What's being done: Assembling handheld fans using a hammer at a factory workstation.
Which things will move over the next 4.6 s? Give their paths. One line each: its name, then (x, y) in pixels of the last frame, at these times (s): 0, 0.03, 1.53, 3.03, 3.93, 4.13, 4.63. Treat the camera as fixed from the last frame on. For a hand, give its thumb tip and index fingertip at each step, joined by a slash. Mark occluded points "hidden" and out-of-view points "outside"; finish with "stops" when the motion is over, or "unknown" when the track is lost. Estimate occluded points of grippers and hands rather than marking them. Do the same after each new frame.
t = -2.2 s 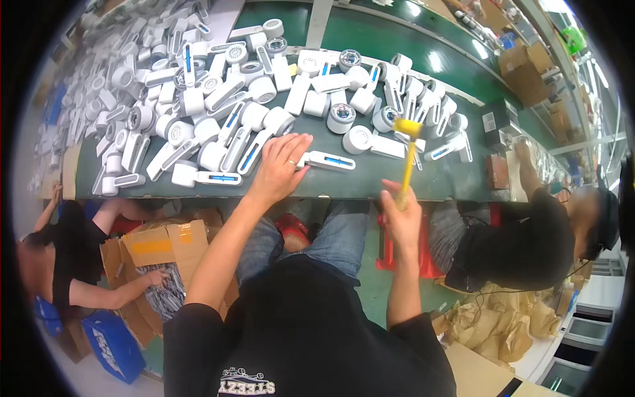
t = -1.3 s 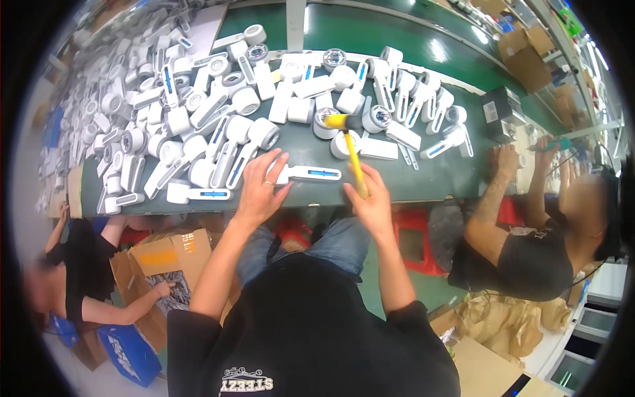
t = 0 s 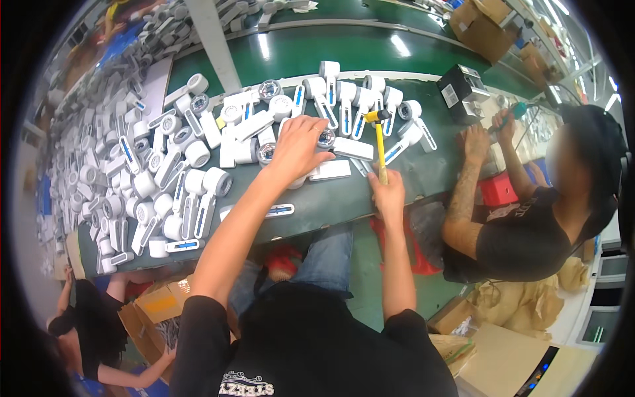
yellow-handled mallet: (381, 147) (382, 147) (406, 144) (385, 169) (319, 163) (302, 166) (285, 170)
white handheld fan 1: (258, 211) (258, 211) (258, 211) (258, 211) (271, 207) (271, 206) (277, 207)
white handheld fan 3: (340, 145) (342, 145) hidden (371, 119) stops
left hand: (327, 154)/(327, 125) (331, 152)/(332, 123) (296, 114)/(287, 103) (294, 190)/(293, 189) (261, 222)/(248, 196) (265, 217)/(252, 195) (265, 218)/(261, 210)
right hand: (373, 176)/(376, 169) (373, 175)/(375, 169) (378, 166)/(377, 162) (361, 196)/(360, 187) (302, 205)/(300, 201) (294, 204)/(293, 199) (293, 206)/(290, 201)

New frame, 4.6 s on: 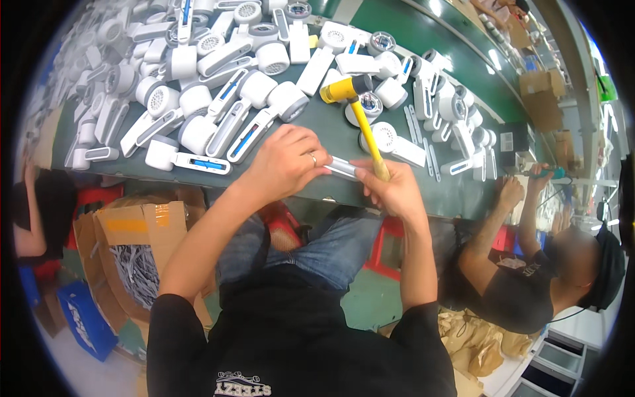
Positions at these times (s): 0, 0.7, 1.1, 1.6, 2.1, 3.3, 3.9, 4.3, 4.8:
yellow-handled mallet: (365, 129) (377, 133) (390, 198) (386, 208) (398, 207) (358, 189) (354, 201) (331, 201) (356, 173)
white handheld fan 1: (327, 164) (320, 161) (325, 161) (324, 160) (325, 159) (334, 145) (334, 148) (341, 150) (322, 156)
grey handle cover strip 1: (341, 168) (341, 165) (349, 169) (351, 168) (340, 193) (314, 154) (305, 158) (306, 160) hidden
left hand: (323, 172)/(325, 161) (330, 170)/(344, 169) (331, 171)/(344, 168) (331, 170)/(345, 167) (328, 176)/(340, 176) (295, 169)/(304, 154) (297, 168)/(280, 117) (297, 171)/(281, 115) (315, 198)/(294, 158)
right hand: (358, 172)/(352, 164) (353, 166)/(347, 166) (388, 245)/(394, 218) (375, 252)/(386, 223) (389, 249)/(397, 221) (359, 245)/(371, 210) (348, 249)/(353, 211) (341, 251)/(342, 213) (325, 214)/(332, 198)

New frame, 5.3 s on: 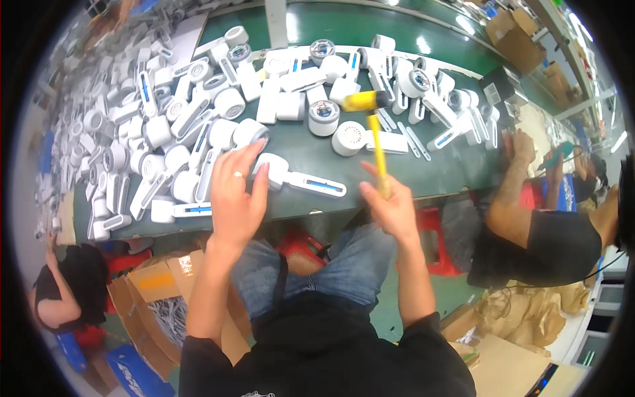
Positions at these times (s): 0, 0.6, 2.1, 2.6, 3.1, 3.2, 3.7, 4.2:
yellow-handled mallet: (377, 144) (421, 145) (340, 184) (369, 157) (338, 151) (335, 147) (342, 151) (302, 144)
white handheld fan 2: (298, 180) (298, 180) (298, 180) (294, 178) (300, 183) (300, 183) (300, 190) (282, 178)
grey handle cover strip 2: hidden (380, 119) (316, 230) (323, 186) (315, 187) (315, 186) (314, 191) (288, 178)
left hand: (264, 167)/(264, 142) (365, 116)/(370, 116) (310, 235)/(315, 220) (277, 201)/(267, 165) (297, 192)/(298, 177) (297, 190)/(298, 181) (294, 196)/(294, 186) (275, 185)/(287, 175)
right hand: (362, 185)/(363, 166) (393, 168)/(391, 158) (326, 231)/(319, 222) (346, 194)/(345, 188) (335, 190)/(333, 185) (334, 190)/(332, 183) (330, 191)/(326, 191) (309, 181)/(306, 186)

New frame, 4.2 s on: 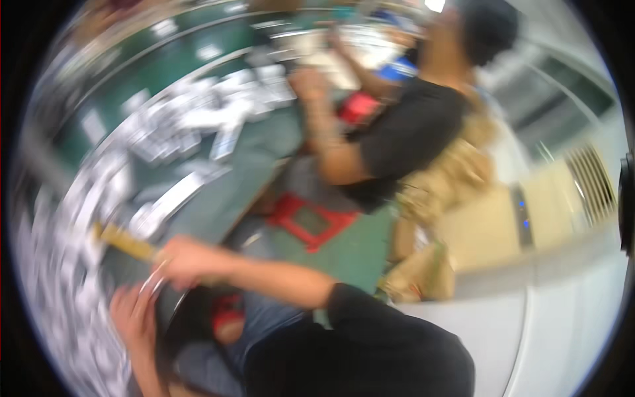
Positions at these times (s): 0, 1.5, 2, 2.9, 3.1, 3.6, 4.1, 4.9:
yellow-handled mallet: (137, 248) (218, 264) (210, 268) (200, 270) (187, 266) (187, 264) (177, 291) (167, 218)
white handheld fan 2: (147, 288) (160, 279) (159, 279) (152, 276) (146, 269) (145, 269) (146, 277) (147, 274)
grey handle cover strip 2: (152, 283) (170, 269) (168, 268) (156, 290) (145, 281) (145, 279) (146, 294) (150, 293)
left hand: (151, 294)/(150, 281) (167, 283)/(162, 272) (167, 283)/(163, 272) (174, 316)/(156, 303) (153, 305)/(142, 293) (153, 301)/(143, 293) (156, 300)/(120, 291) (160, 306)/(139, 300)
right hand: (164, 274)/(167, 278) (257, 294)/(236, 271) (258, 294)/(237, 266) (245, 296)/(224, 269) (232, 298)/(209, 269) (225, 306)/(199, 276) (223, 314)/(194, 288) (193, 258)/(185, 228)

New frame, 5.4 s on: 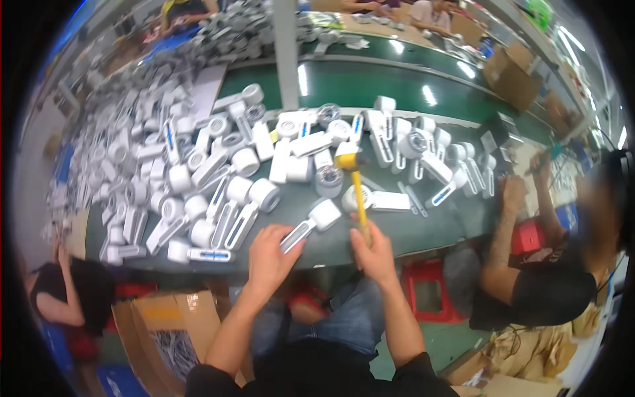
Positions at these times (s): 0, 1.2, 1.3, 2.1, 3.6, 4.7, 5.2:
yellow-handled mallet: (358, 196) (368, 197) (368, 196) (366, 198) (387, 234) (455, 198) (445, 139)
white handheld fan 2: (310, 226) (307, 235) (307, 235) (307, 236) (138, 73) hidden hidden
left hand: (299, 243)/(292, 233) (294, 255)/(297, 235) (294, 255)/(297, 235) (293, 256)/(296, 237) (137, 78)/(127, 87) (134, 236)/(144, 248) (249, 282)/(248, 261)
right hand: (351, 233)/(352, 218) (355, 230)/(354, 216) (355, 230)/(354, 216) (354, 232)/(354, 218) (364, 254)/(368, 246) (439, 220)/(440, 223) (439, 174)/(443, 171)

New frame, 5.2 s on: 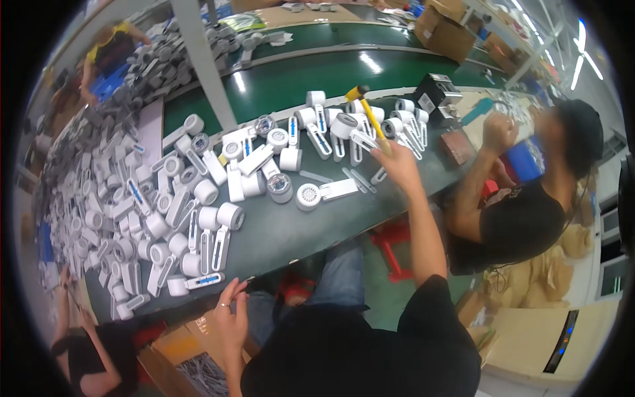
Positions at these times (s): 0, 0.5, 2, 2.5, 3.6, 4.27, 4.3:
yellow-handled mallet: (372, 119) (288, 226) (289, 251) (303, 206) (308, 206) (293, 208) (292, 207)
white handheld fan 3: (357, 134) (275, 238) (271, 245) (271, 242) (282, 242) (274, 242) (274, 241)
grey handle cover strip 3: (363, 181) (363, 181) (282, 267) (292, 235) (296, 240) (286, 239) (286, 238)
left hand: (241, 294)/(234, 277) (264, 249)/(251, 226) (286, 262)/(283, 258) (273, 251)/(259, 228) (282, 250)/(281, 241) (275, 251)/(282, 242) (275, 251)/(282, 243)
right hand: (374, 152)/(378, 147) (304, 246)/(297, 223) (297, 274)/(298, 266) (304, 237)/(302, 232) (301, 239)/(300, 236) (294, 238)/(292, 235) (293, 237)/(290, 234)

